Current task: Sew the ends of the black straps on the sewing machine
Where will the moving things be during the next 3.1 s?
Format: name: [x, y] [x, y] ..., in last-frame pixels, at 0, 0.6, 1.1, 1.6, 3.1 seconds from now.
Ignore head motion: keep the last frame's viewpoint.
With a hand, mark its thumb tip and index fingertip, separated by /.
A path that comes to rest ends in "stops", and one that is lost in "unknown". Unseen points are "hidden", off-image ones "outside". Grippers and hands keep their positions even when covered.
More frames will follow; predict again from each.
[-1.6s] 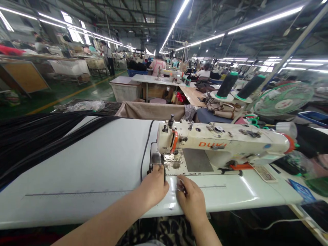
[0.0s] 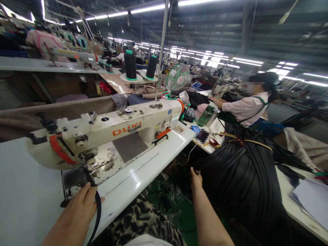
black strap: [203, 165] [202, 168] [195, 173] [189, 179] [176, 168]
small thread snips: [197, 172] [198, 179] [185, 183] [174, 192] [177, 172]
left hand: [95, 194]/[97, 187] [95, 197]/[96, 186] [97, 194]/[97, 186] [91, 201]/[97, 187] [87, 204]/[98, 188]
right hand: [193, 165]/[194, 166] [192, 171]/[192, 173] [180, 177]/[179, 180] [171, 182]/[171, 185] [173, 166]/[171, 170]

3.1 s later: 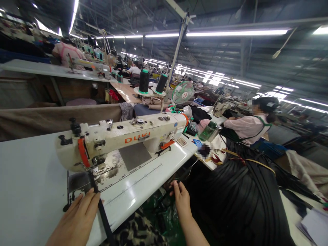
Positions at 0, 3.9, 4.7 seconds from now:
black strap: [103, 215] [74, 137] outside
black strap: [178, 182] [91, 189] [78, 185]
small thread snips: [178, 186] [107, 201] [63, 219]
left hand: [86, 212]/[98, 196] [82, 157]/[83, 155] [2, 202]/[10, 204]
right hand: [175, 179]/[172, 183] [100, 198]/[98, 188] [49, 211]/[51, 222]

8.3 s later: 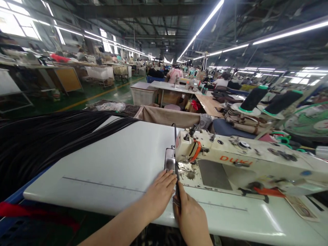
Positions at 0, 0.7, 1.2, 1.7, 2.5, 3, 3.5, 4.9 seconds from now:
black strap: [177, 169] [176, 173] [174, 159] [174, 150] [176, 138] [176, 137] [169, 137] [153, 159]
small thread snips: [176, 200] [198, 196] [196, 197] [195, 198] stops
left hand: [174, 189]/[179, 178] [181, 200]/[177, 175] [181, 199]/[176, 175] [180, 195]/[177, 176] [177, 181]/[178, 168] [173, 162]/[177, 159] [175, 160]/[176, 157] [182, 188]/[177, 173]
right hand: [180, 199]/[179, 182] [196, 191]/[195, 184] [192, 192]/[192, 186] [193, 193]/[191, 187] [195, 195]/[191, 188] [195, 195]/[191, 188] [196, 199]/[192, 189] [196, 201]/[192, 189]

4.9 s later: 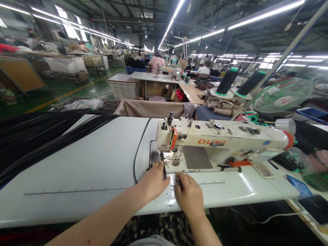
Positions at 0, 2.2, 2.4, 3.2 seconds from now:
black strap: [136, 154] [159, 191] [159, 190] [163, 193]
small thread snips: [179, 183] outside outside outside
left hand: [167, 176]/[162, 163] [160, 180]/[162, 176] [161, 180]/[162, 177] [162, 184]/[166, 178]
right hand: [181, 184]/[177, 174] [251, 245]/[249, 245] outside [267, 238]/[258, 242]

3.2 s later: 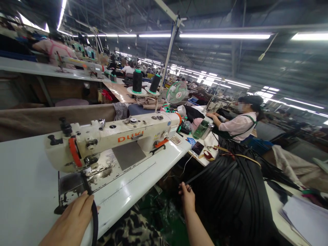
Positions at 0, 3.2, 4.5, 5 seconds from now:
black strap: [95, 215] [65, 145] hidden hidden
black strap: [197, 176] [122, 182] [87, 191] [86, 191]
small thread snips: [188, 188] [134, 200] [103, 211] [102, 208]
left hand: [90, 206]/[96, 195] [79, 195]/[89, 183] unknown
right hand: [182, 179]/[181, 185] [125, 204]/[127, 194] [99, 210]/[94, 196] [95, 207]/[93, 196]

